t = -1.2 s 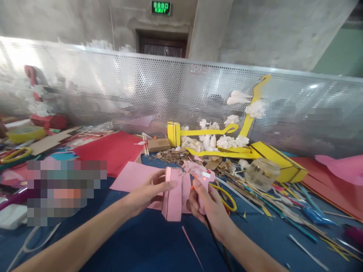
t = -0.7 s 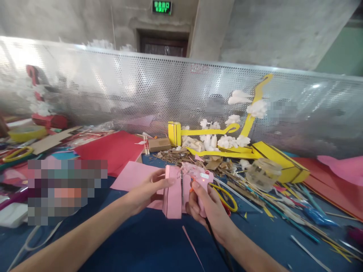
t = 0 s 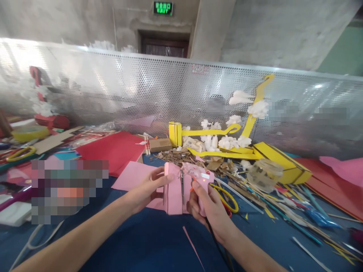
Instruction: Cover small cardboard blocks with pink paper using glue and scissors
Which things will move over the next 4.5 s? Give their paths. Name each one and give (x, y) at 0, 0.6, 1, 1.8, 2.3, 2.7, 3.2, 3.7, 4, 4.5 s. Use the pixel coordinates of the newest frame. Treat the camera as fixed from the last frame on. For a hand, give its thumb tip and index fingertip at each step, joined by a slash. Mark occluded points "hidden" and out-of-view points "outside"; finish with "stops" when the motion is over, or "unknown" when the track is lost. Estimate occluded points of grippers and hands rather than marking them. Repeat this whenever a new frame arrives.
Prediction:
cardboard block partly covered in pink paper: (173, 189) (173, 186) (171, 182) (169, 176) (167, 174) (166, 171) (163, 168) (163, 173) (164, 176) (164, 168)
pink hot glue gun: (200, 178) (199, 178) (199, 179) (196, 180) (196, 181) (195, 182) (194, 182) (195, 181) (198, 178) (208, 176)
left hand: (175, 175)/(176, 170) (174, 172)/(176, 169) (172, 170)/(173, 170) (167, 165)/(169, 167) (165, 163)/(168, 165) (163, 161)/(166, 165) (162, 162)/(161, 166) unknown
right hand: (194, 180)/(196, 202) (195, 179)/(197, 205) (195, 181)/(197, 210) (193, 181)/(194, 210) (189, 184)/(193, 207) (189, 185)/(193, 210) (188, 185)/(192, 213) (190, 181)/(194, 209) (193, 179)/(196, 204) (200, 178)/(204, 200)

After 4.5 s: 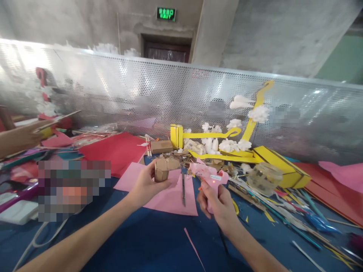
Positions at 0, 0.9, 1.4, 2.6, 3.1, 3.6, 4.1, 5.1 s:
cardboard block partly covered in pink paper: (167, 169) (167, 177) (169, 176) (168, 176) (168, 176) (168, 174) (157, 157) (148, 164)
pink hot glue gun: (210, 178) (214, 177) (213, 175) (293, 211) (296, 220) (300, 226) stops
slim metal craft knife: (183, 190) (183, 190) (183, 190) (183, 190) (183, 190) (183, 190) (183, 190) (211, 163)
left hand: (175, 181)/(168, 168) (168, 180)/(172, 169) (167, 180)/(175, 170) (166, 179)/(171, 171) (167, 179)/(171, 172) (164, 179)/(167, 168) (160, 168)/(154, 154) (152, 160)/(147, 159)
right hand: (202, 180)/(206, 202) (205, 183)/(201, 193) (204, 179)/(206, 198) (286, 213)/(297, 232) (293, 227)/(293, 230) outside/(330, 270) (204, 209)/(199, 210) (213, 169)/(212, 167)

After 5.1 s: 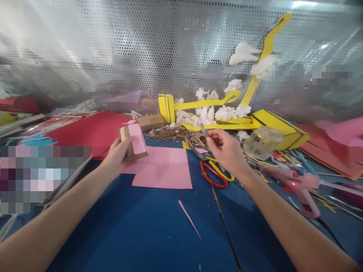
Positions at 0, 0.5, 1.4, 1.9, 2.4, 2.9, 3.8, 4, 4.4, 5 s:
cardboard block partly covered in pink paper: (134, 142) (137, 144) (139, 141) (139, 140) (143, 143) (142, 143) (148, 146) (148, 146) (149, 143) (149, 143)
large pink paper sheet: (155, 167) (155, 167) (155, 167) (151, 167) (166, 206) (167, 196) (170, 205) (181, 197) (180, 205) (167, 196)
slim metal craft knife: (205, 132) (199, 151) hidden hidden hidden hidden hidden hidden hidden (213, 143)
left hand: (137, 137)/(132, 137) (139, 139)/(134, 137) (142, 142)/(135, 126) (137, 138)/(134, 131) (137, 137)/(140, 134) (147, 154)/(144, 135) (147, 152)/(151, 137) (148, 148)/(151, 138) (157, 155)/(155, 133) (149, 140)/(151, 138)
right hand: (208, 139)/(206, 137) (177, 212)/(163, 191) (193, 190)/(184, 175) (201, 162)/(193, 161) (205, 173)/(184, 172) (206, 163)/(191, 158) (201, 154)/(195, 158) (203, 150)/(205, 142) (205, 159)/(200, 146) (218, 146)/(216, 145)

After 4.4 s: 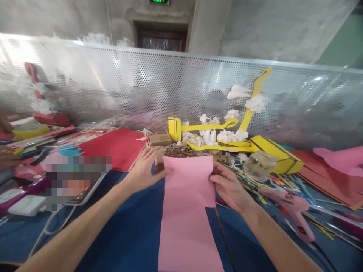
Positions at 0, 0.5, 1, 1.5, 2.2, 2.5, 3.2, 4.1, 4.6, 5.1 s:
large pink paper sheet: (188, 210) (178, 201) (164, 222) (164, 228) stops
slim metal craft knife: hidden (215, 163) (211, 170) (209, 162) (202, 191) (200, 190) (195, 194) (201, 212) (204, 218) (208, 229)
left hand: (168, 170)/(167, 151) (165, 157)/(164, 155) (150, 182)/(152, 171) (185, 196)/(186, 178) (180, 190)/(185, 181) (180, 191)/(185, 181) (181, 192)/(186, 182) (179, 190)/(185, 181) stops
right hand: (208, 176)/(204, 165) (219, 166)/(217, 165) (213, 170)/(213, 172) (222, 159)/(215, 161) (194, 189)/(197, 200) (191, 188)/(193, 196) (184, 193)/(188, 201) (186, 211)/(191, 220) (189, 215)/(193, 227) (190, 223)/(198, 238)

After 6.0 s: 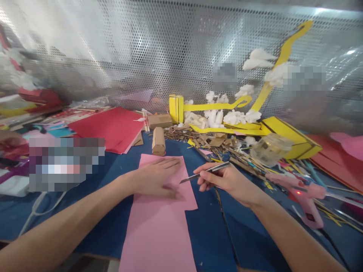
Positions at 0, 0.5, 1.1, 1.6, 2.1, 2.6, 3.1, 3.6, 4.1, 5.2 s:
slim metal craft knife: (205, 172) (207, 169) (208, 169) (226, 159) (196, 191) (202, 192) (197, 195) (200, 198) (221, 176) (199, 177)
small pink paper rectangle: hidden hidden hidden hidden hidden hidden hidden hidden (199, 182) (186, 157)
left hand: (182, 200)/(183, 166) (181, 200)/(183, 166) (180, 200)/(184, 166) (176, 180)/(184, 165) (176, 178)/(183, 169) (178, 200)/(180, 165) (179, 202)/(182, 167) (179, 203)/(182, 166) (178, 201)/(183, 165) (169, 157)/(178, 156)
right hand: (199, 174)/(195, 174) (200, 165)/(196, 171) (197, 165)/(197, 173) (214, 157)/(205, 158) (192, 213)/(193, 207) (199, 210)/(197, 206) (193, 200)/(200, 208) (195, 202)/(203, 212) (209, 186)/(203, 188) (192, 157)/(194, 164)

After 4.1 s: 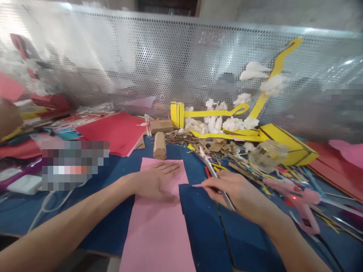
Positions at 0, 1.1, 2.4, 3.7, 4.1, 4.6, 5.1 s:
cardboard block partly covered in pink paper: (160, 146) (160, 146) hidden (167, 145) (171, 149) (175, 156) (179, 160)
slim metal craft knife: (216, 178) (196, 178) (196, 178) (196, 178) (196, 178) (196, 178) hidden
small pink paper rectangle: (198, 185) (186, 161) (183, 160) (208, 151) (214, 155) (195, 151) (194, 173)
left hand: (178, 203)/(183, 169) (170, 160)/(178, 159) (176, 165)/(181, 148) (157, 134)/(161, 133) (163, 138)/(167, 137) (170, 149)/(176, 150) (174, 152)/(182, 155)
right hand: (207, 188)/(202, 191) (191, 161)/(193, 167) (187, 163)/(197, 174) (210, 156)/(210, 151) (216, 160)/(217, 148) (199, 168)/(190, 158) (197, 167)/(202, 157)

